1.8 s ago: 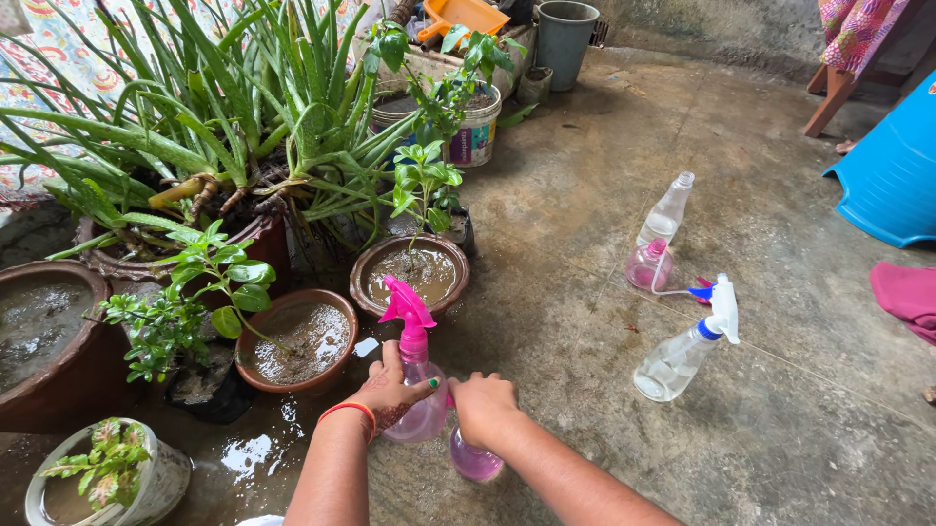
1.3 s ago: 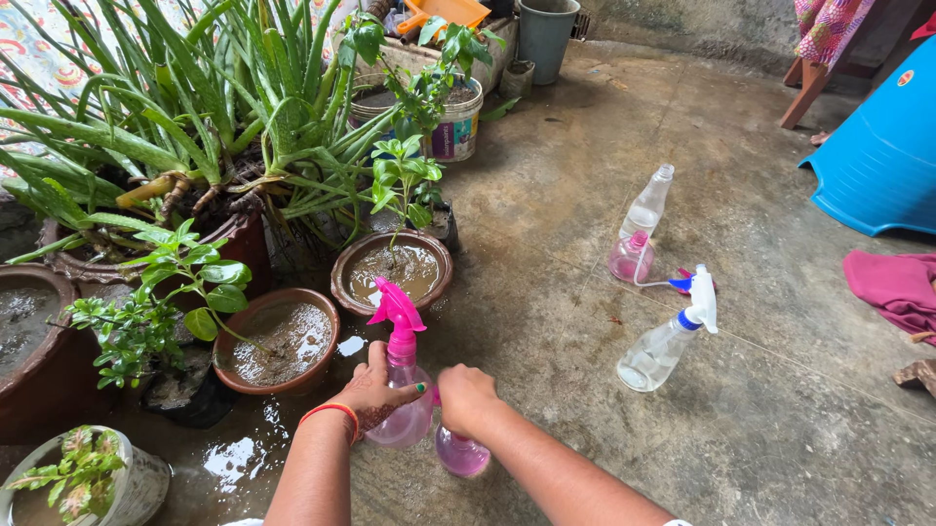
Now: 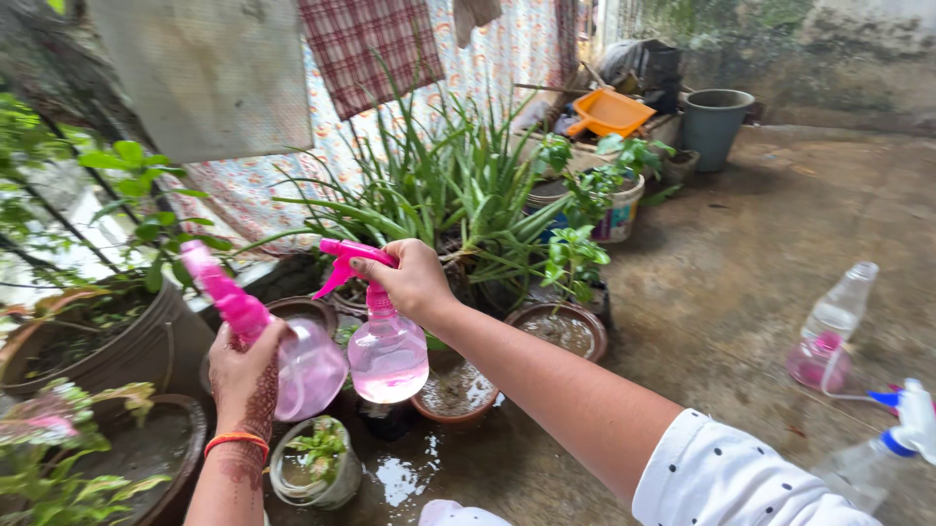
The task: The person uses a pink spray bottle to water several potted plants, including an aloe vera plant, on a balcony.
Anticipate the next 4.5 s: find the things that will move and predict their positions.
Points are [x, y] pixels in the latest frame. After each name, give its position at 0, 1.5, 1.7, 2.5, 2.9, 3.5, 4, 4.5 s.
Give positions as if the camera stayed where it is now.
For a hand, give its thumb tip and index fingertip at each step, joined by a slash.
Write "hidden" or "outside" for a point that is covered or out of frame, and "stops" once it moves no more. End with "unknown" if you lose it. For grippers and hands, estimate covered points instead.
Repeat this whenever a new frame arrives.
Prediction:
translucent pink spray bottle: [304, 368] [261, 426] [178, 450] [162, 461] [150, 455] [203, 447] [239, 441] [218, 392]
translucent pink spray bottle: [388, 358] [268, 385] [267, 398] [270, 398] [261, 397] [229, 363] [240, 373] [306, 399]
pink trigger spray head with tube: [224, 291] [231, 360] [255, 363] [224, 363] [216, 359] [164, 374] [133, 395] [127, 359]
pink trigger spray head with tube: [351, 263] [215, 296] [197, 308] [158, 331] [145, 325] [171, 279] [181, 299] [224, 359]
left hand: [280, 321]/[273, 320] [268, 360]/[259, 356] [282, 368]/[252, 365] [253, 369]/[230, 370] [244, 367]/[225, 365] [201, 352]/[163, 370] [166, 375]/[175, 383] [172, 368]/[157, 371]
right hand: [352, 267]/[371, 282] [239, 286]/[241, 298] [230, 296]/[234, 308] [231, 366]/[225, 341] [214, 352]/[215, 339] [220, 319]/[217, 303] [226, 329]/[222, 303] [248, 386]/[242, 320]

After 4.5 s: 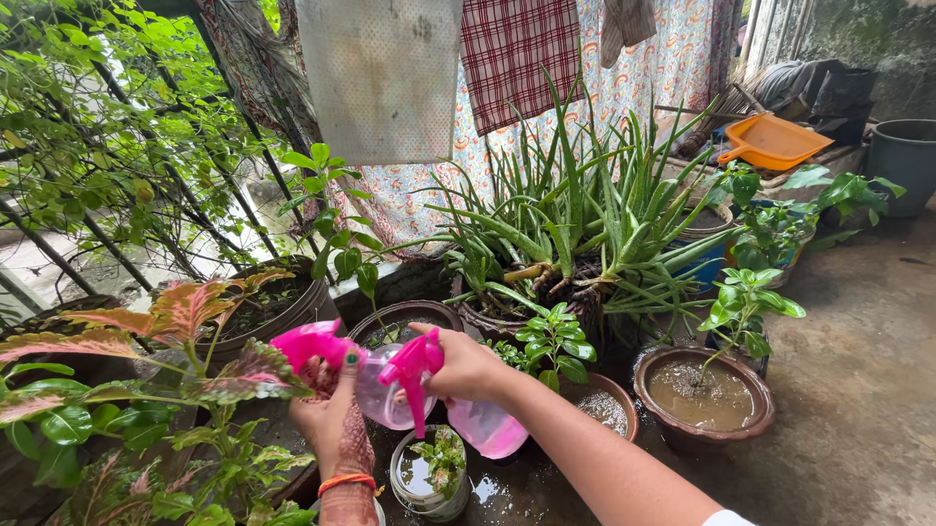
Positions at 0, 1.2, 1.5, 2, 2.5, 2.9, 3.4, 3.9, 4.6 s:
translucent pink spray bottle: [383, 392] [415, 362] [430, 373] [417, 399] [406, 409] [404, 431] [404, 434] [403, 440] [411, 421]
translucent pink spray bottle: [488, 422] [514, 411] [524, 411] [501, 414] [487, 401] [486, 410] [486, 418] [489, 423] [490, 413]
pink trigger spray head with tube: [310, 346] [360, 289] [366, 307] [383, 312] [371, 323] [387, 339] [381, 325] [418, 345] [404, 330]
pink trigger spray head with tube: [414, 367] [456, 347] [473, 349] [430, 358] [403, 356] [426, 373] [417, 368] [446, 363] [427, 358]
left hand: [345, 361]/[331, 361] [365, 330]/[364, 325] [385, 320]/[343, 269] [390, 315]/[387, 306] [359, 314]/[362, 291] [415, 357]/[430, 305] [401, 320]/[399, 308] [388, 318]/[415, 297] [412, 344]/[422, 327]
right hand: [419, 394]/[411, 325] [433, 381]/[439, 355] [450, 389]/[440, 351] [445, 374]/[417, 335] [417, 375]/[420, 352] [428, 389]/[420, 379] [421, 383]/[422, 360] [422, 381]/[410, 371] [416, 368]/[413, 357]

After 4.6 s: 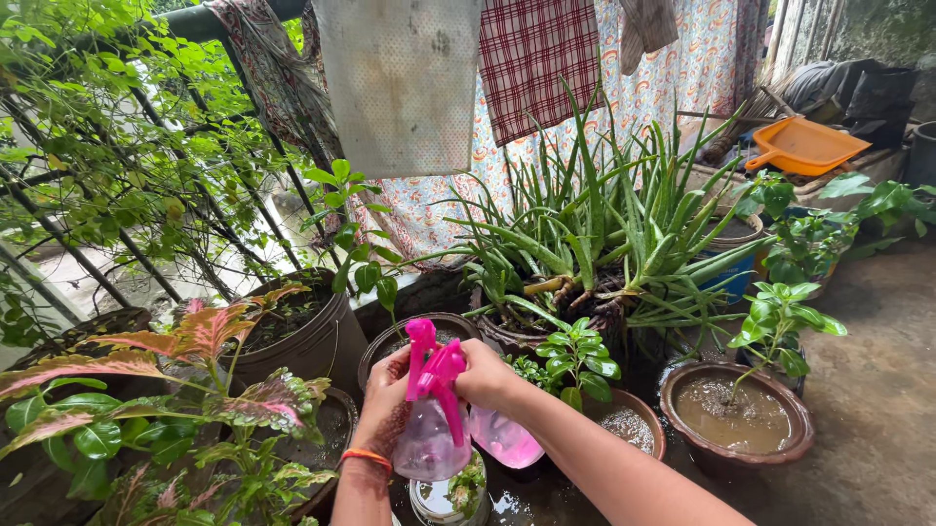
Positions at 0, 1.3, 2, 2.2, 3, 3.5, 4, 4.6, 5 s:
translucent pink spray bottle: [427, 441] [411, 464] [419, 458] [425, 456] [418, 388] [420, 383] [428, 362] [426, 350] [421, 362]
translucent pink spray bottle: [507, 434] [493, 450] [497, 449] [503, 451] [512, 447] [499, 453] [496, 436] [479, 436] [480, 449]
pink trigger spray head with tube: [420, 348] [398, 337] [417, 325] [416, 325] [350, 310] [335, 323] [345, 302] [339, 278] [328, 279]
pink trigger spray head with tube: [443, 376] [448, 385] [465, 377] [469, 374] [470, 372] [484, 367] [493, 352] [486, 356] [501, 349]
left hand: [428, 362]/[438, 344] [392, 340]/[400, 319] [412, 332]/[417, 321] [413, 334]/[414, 327] [361, 324]/[313, 320] [333, 339]/[334, 341] [334, 312]/[366, 307] [352, 297]/[368, 293] [338, 284]/[353, 308]
right hand: [431, 386]/[428, 374] [401, 418]/[396, 397] [414, 409]/[408, 386] [420, 406]/[409, 384] [429, 391]/[434, 338] [439, 391]/[438, 333] [447, 379]/[439, 338] [430, 374]/[440, 330] [452, 374]/[428, 350]

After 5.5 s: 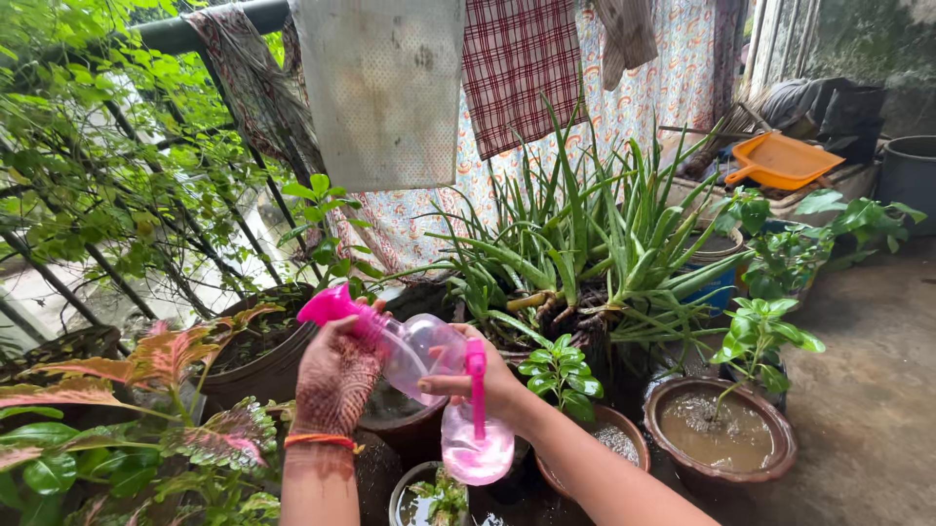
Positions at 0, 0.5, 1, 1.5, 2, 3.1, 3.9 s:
translucent pink spray bottle: [424, 357] [432, 369] [438, 373] [462, 382] [493, 365] [413, 379] [429, 448]
translucent pink spray bottle: [477, 441] [491, 455] [498, 457] [535, 447] [563, 435] [482, 468] [489, 408]
pink trigger spray head with tube: [333, 310] [343, 328] [344, 322] [229, 375] [159, 392] [323, 346] [414, 363]
pink trigger spray head with tube: [475, 368] [486, 376] [494, 377] [518, 374] [557, 356] [471, 387] [486, 324]
left hand: [343, 319]/[357, 311] [349, 328]/[366, 323] [370, 335]/[372, 319] [271, 348]/[266, 355] [195, 357]/[191, 349] [380, 331]/[358, 338] [459, 400]/[440, 358]
right hand: [424, 388]/[438, 333] [433, 394]/[447, 344] [442, 397]/[449, 352] [477, 410]/[467, 350] [513, 382]/[500, 333] [418, 404]/[434, 354] [457, 328]/[473, 313]

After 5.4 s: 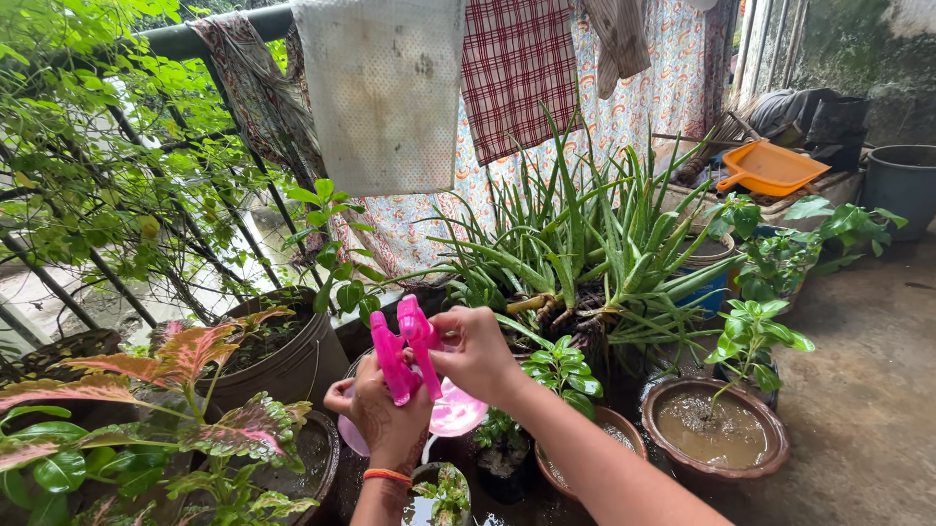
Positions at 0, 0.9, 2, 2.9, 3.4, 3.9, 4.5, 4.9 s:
translucent pink spray bottle: [352, 431] [457, 440] [461, 443] [472, 413] [434, 434] [431, 434] [441, 417] [417, 438]
translucent pink spray bottle: [455, 408] [406, 368] [377, 384] [370, 387] [358, 381] [353, 386] [335, 389] [337, 394]
pink trigger spray head with tube: [390, 358] [348, 404] hidden [345, 445] [331, 434] [323, 442] [313, 450] [311, 460]
pink trigger spray head with tube: [415, 333] [461, 276] [385, 266] [369, 277] [364, 270] [348, 273] [324, 279] [318, 251]
left hand: [429, 365]/[416, 357] [349, 380]/[391, 355] [336, 405]/[351, 380] [341, 410]/[367, 380] [339, 412]/[364, 383] [332, 415]/[356, 387] [315, 417]/[343, 387] [310, 422]/[335, 393]
right hand: [409, 352]/[412, 336] [418, 289]/[412, 299] [337, 312]/[344, 312] [363, 314]/[388, 323] [346, 312]/[353, 306] [321, 319]/[319, 304] [325, 311]/[336, 309] [288, 291]/[288, 285]

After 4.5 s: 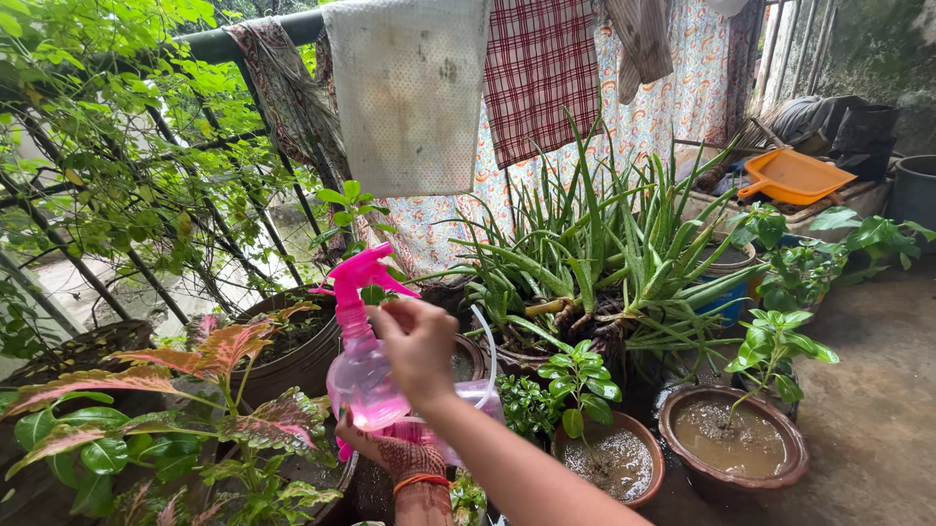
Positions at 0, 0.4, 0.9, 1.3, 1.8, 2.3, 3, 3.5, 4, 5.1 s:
translucent pink spray bottle: [468, 416] [444, 436] [447, 447] [438, 441] [443, 448] [439, 445] [434, 438] [434, 451] [394, 436] [449, 379]
translucent pink spray bottle: [367, 384] [368, 389] [363, 396] [355, 391] [380, 367] [382, 343] [390, 347] [405, 336] [459, 304] [471, 332]
pink trigger spray head with tube: [345, 443] [343, 452] [330, 465] [320, 461] [333, 408] [331, 396] [325, 389] [344, 376] [283, 394] [332, 342]
pink trigger spray head with tube: [364, 278] [358, 251] [496, 148] [434, 283] [433, 324] [442, 302] [434, 303] [457, 298] [518, 273] [525, 349]
left hand: [349, 411]/[374, 383] [344, 415]/[366, 389] [328, 411]/[350, 386] [327, 414]/[346, 390] [349, 390]/[361, 377] [337, 375]/[360, 360] [335, 367]/[359, 347] [349, 363]/[376, 355] [285, 372]/[309, 343] [355, 318]/[382, 323]
right hand: [365, 308]/[374, 308] [330, 288]/[328, 283] [455, 155]/[452, 151] [381, 347]/[433, 270] [362, 397]/[392, 338] [382, 360]/[418, 303] [392, 365]/[401, 303] [406, 348]/[426, 313] [476, 308]/[492, 282] [479, 347]/[517, 336]

